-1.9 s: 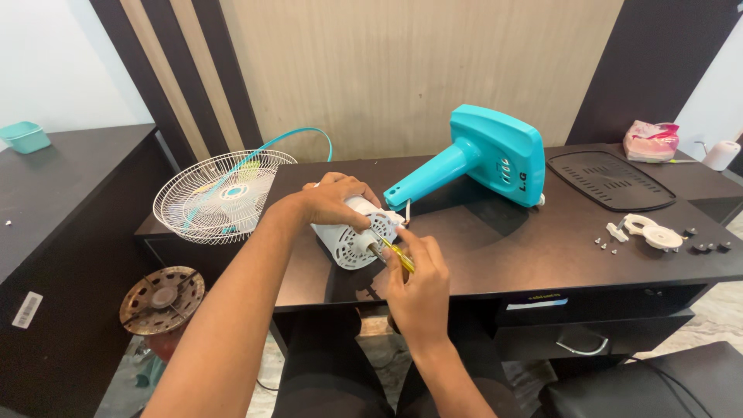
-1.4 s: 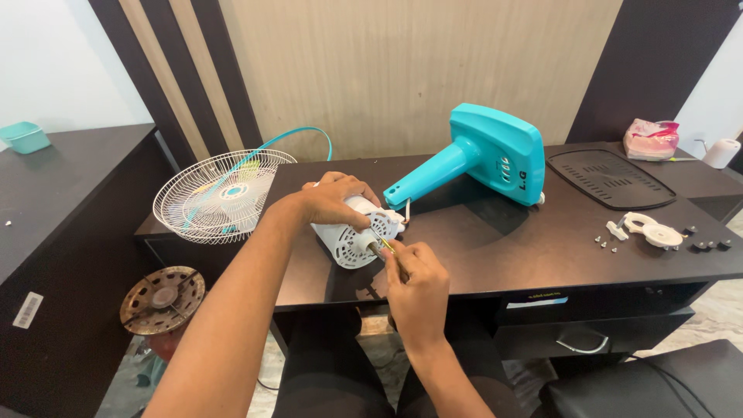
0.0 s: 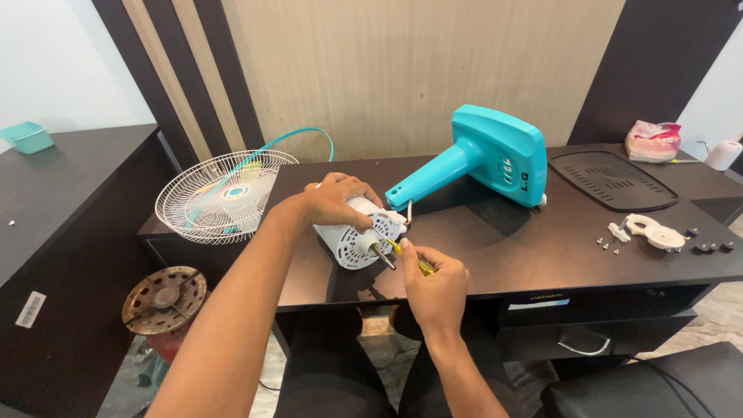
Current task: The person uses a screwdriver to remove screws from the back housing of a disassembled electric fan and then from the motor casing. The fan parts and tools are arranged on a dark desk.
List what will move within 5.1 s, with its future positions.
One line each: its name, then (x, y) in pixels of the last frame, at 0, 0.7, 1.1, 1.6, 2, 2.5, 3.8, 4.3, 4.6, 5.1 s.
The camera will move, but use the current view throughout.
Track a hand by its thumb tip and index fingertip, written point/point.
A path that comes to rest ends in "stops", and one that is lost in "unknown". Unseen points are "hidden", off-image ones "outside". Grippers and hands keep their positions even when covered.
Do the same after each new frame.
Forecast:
yellow-handled screwdriver: (410, 257) (410, 257) (402, 252) (402, 253) (407, 252) (402, 256) (404, 244) stops
right hand: (402, 242)/(403, 250) (395, 245)/(397, 242) (390, 252)/(393, 239) (392, 253)/(395, 241) (397, 255)/(407, 230) (395, 255)/(386, 249) (399, 252)/(419, 243) (401, 252)/(415, 246) (400, 252)/(417, 242) (405, 249)/(413, 241)

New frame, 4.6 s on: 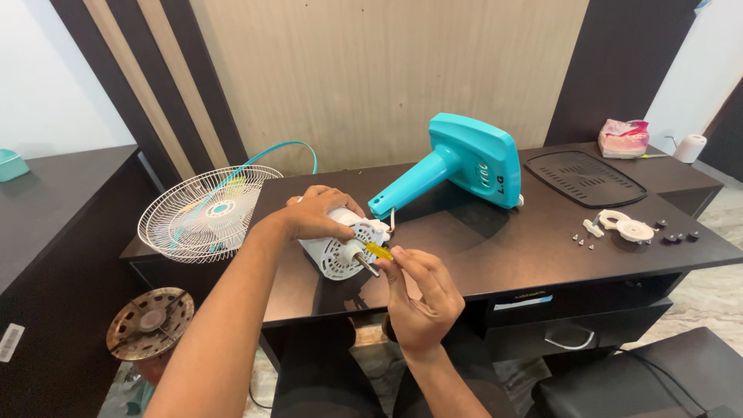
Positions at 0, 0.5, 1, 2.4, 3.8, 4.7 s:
yellow-handled screwdriver: (378, 251) (379, 247) (380, 246) (380, 247) (385, 249) (411, 249)
right hand: (379, 260)/(395, 249) (384, 257)/(390, 248) (385, 257)/(394, 244) (385, 255)/(392, 245) (388, 255)/(396, 240) (392, 235)/(390, 241)

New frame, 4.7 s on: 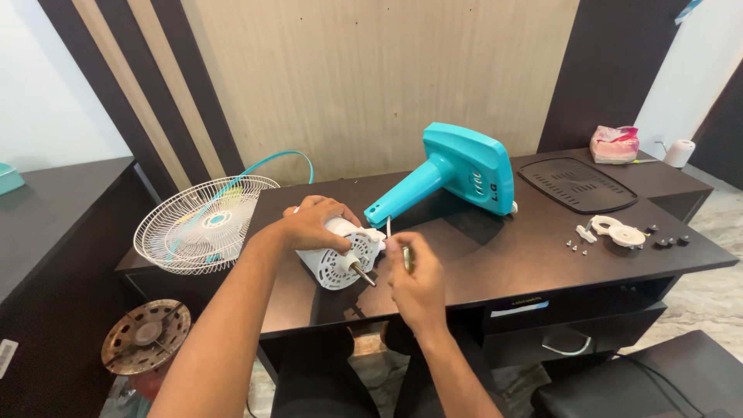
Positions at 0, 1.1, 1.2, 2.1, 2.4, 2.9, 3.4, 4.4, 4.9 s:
yellow-handled screwdriver: (407, 258) (375, 251) (376, 250) (375, 250) (378, 250) (376, 250) (375, 252) (493, 234) hidden
small silver screw: hidden hidden hidden hidden hidden hidden hidden (460, 227) (556, 217)
right hand: (389, 245)/(387, 250) (350, 245)/(351, 252) (353, 251)/(356, 252) (351, 250)/(351, 253) (354, 250)/(356, 251) (353, 250)/(356, 251) (353, 248)/(349, 256) (466, 232)/(464, 227) (562, 221)/(561, 215)

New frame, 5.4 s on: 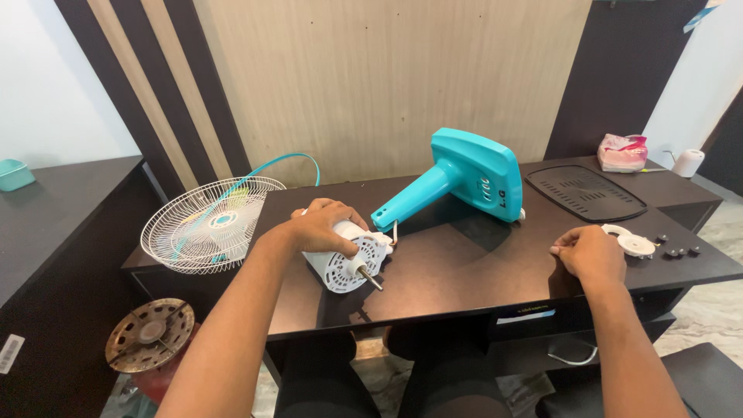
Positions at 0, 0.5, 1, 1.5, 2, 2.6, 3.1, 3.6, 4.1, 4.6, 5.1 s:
yellow-handled screwdriver: hidden hidden (420, 263) (420, 272) (413, 273) (412, 274) (412, 274) (407, 278) (405, 278) (398, 286) (404, 278)
right hand: (554, 251)/(559, 247) (594, 207)/(616, 192) (417, 251)/(421, 243) (425, 262)/(425, 266) (417, 266)/(416, 272) (417, 267)/(416, 271) (418, 266)/(417, 269) (407, 274)/(411, 271) (407, 274)/(412, 272) (390, 289)/(404, 279) (404, 282)/(415, 270)

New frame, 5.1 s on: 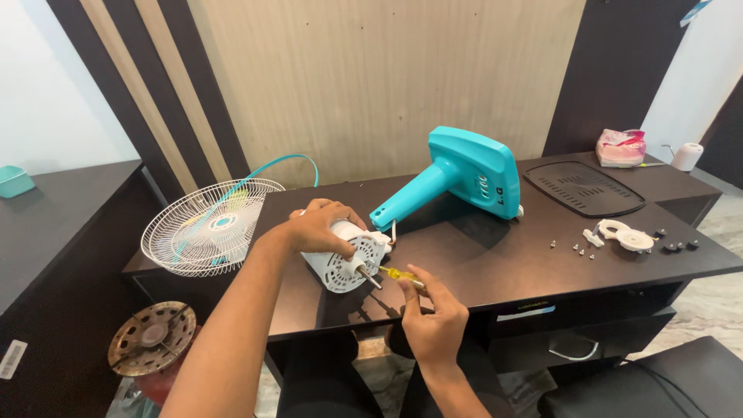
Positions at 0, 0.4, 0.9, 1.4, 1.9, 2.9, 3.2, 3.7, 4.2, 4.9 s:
right hand: (402, 278)/(412, 267) (398, 286)/(404, 273) (409, 279)/(405, 267) (405, 283)/(414, 271) (406, 283)/(409, 279) (409, 279)/(411, 278) (410, 278)/(411, 278) (408, 279)/(411, 278) (413, 273)/(413, 270) (390, 289)/(394, 272)

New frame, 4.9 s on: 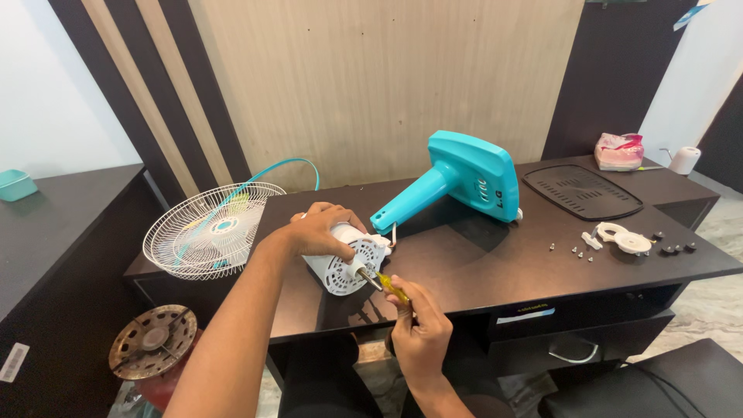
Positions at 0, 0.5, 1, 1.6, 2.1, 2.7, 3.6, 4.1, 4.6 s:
right hand: (390, 292)/(394, 275) (403, 285)/(406, 269) (386, 297)/(395, 283) (396, 289)/(408, 279) (405, 284)/(414, 270) (398, 289)/(407, 275) (398, 287)/(405, 272) (405, 285)/(408, 266) (409, 285)/(415, 268)

